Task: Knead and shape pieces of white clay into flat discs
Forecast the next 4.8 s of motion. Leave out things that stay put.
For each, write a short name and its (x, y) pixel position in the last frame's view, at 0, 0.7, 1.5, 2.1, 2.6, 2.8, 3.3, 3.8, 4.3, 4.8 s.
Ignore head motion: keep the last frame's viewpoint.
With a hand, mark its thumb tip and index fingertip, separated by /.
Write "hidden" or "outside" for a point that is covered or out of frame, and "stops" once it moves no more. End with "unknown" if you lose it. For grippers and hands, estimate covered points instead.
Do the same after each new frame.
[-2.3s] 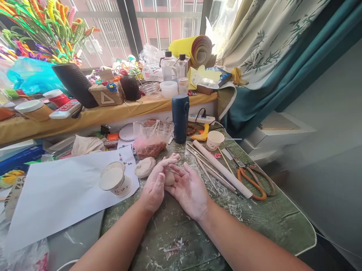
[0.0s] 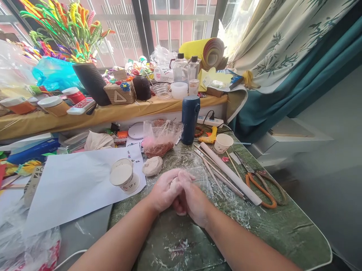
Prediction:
small lump of white clay: (182, 189) (185, 187) (178, 182) (165, 170) (198, 186) (195, 194) (162, 166) (186, 173) (188, 192) (170, 171)
left hand: (185, 184)/(192, 181) (200, 197)/(194, 170) (186, 182)/(188, 173) (168, 167)/(173, 168) (174, 170)/(179, 162) (176, 172)/(181, 165) (167, 162)/(168, 163) (188, 183)/(187, 164) (176, 169)/(180, 166) (181, 171)/(178, 164)
right hand: (181, 169)/(175, 194) (191, 165)/(180, 169) (193, 165)/(177, 172) (189, 166)/(177, 167) (206, 160)/(201, 172) (198, 165)/(200, 187) (192, 162)/(177, 163) (190, 164)/(183, 163) (185, 171)/(195, 188) (190, 164)/(169, 166)

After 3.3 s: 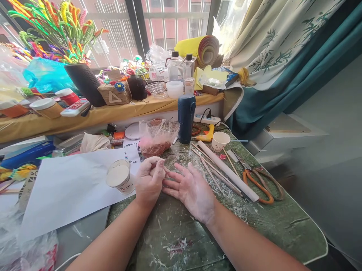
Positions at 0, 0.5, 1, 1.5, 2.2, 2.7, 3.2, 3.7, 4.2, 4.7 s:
small lump of white clay: (158, 166) (182, 172) (184, 192) (166, 170) (181, 186) (190, 192) (168, 173) (180, 181) (188, 190) hidden
left hand: (163, 162)/(164, 163) (184, 182)/(184, 164) (172, 169)/(176, 166) (178, 170)/(175, 164) (180, 183)/(181, 162) (173, 173)/(177, 166) (176, 171)/(176, 165) (186, 184)/(187, 170) (176, 175)/(180, 168) unknown
right hand: (188, 161)/(173, 163) (186, 163)/(180, 162) (180, 171)/(191, 187) (185, 163)/(165, 166) (183, 168)/(178, 179) (187, 167)/(195, 187) (189, 165)/(173, 163) (187, 163)/(177, 167) (195, 159)/(197, 182) (190, 161)/(175, 158)

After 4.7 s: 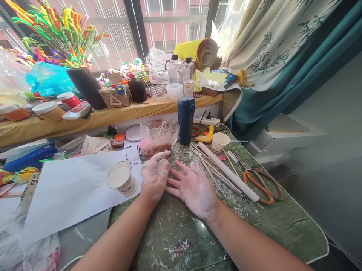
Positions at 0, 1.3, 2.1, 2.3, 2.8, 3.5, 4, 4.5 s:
small lump of white clay: hidden (162, 169) (192, 183) (172, 181) (171, 178) (163, 174) (157, 171) hidden
right hand: (191, 162)/(177, 160) (185, 164)/(172, 169) (188, 162)/(188, 175) (188, 161)/(170, 171) (186, 163)/(173, 168) (192, 159)/(176, 168) (188, 165)/(169, 167) (198, 164)/(174, 167)

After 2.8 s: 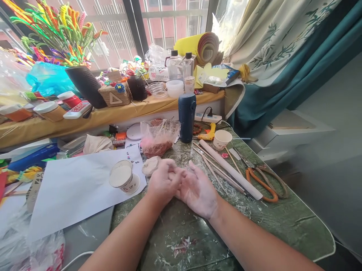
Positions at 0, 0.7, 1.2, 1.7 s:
small lump of white clay: (172, 176) (164, 172) (157, 169) hidden
left hand: (183, 172)/(178, 169) (200, 203)/(198, 178) (167, 166)/(170, 175) (206, 210)/(202, 175)
right hand: (187, 162)/(174, 167) (193, 157)/(177, 166) (188, 163)/(170, 165) (199, 162)/(175, 165)

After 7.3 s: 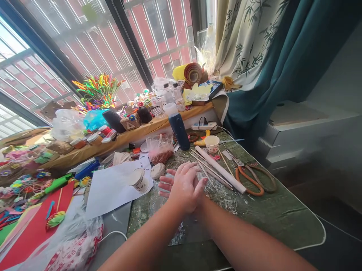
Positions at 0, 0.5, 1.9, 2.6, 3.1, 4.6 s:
small lump of white clay: (185, 194) (183, 190) (169, 185) (164, 186) (167, 185) hidden
left hand: (194, 169)/(195, 169) (184, 167)/(187, 169) (157, 171)/(164, 169) stops
right hand: (183, 168)/(172, 168) (188, 160)/(180, 164) (201, 145)/(207, 149) (167, 209)/(158, 186) (168, 207)/(161, 187) (167, 209)/(162, 186)

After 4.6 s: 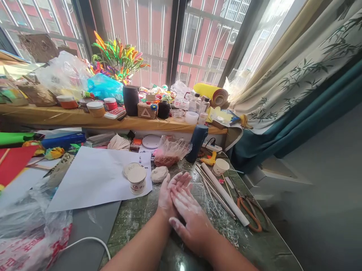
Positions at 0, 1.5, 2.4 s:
left hand: (170, 174)/(179, 174) (190, 180)/(198, 181) (191, 180)/(198, 189)
right hand: (175, 222)/(173, 193) (189, 196)/(192, 192) (193, 203)/(195, 206)

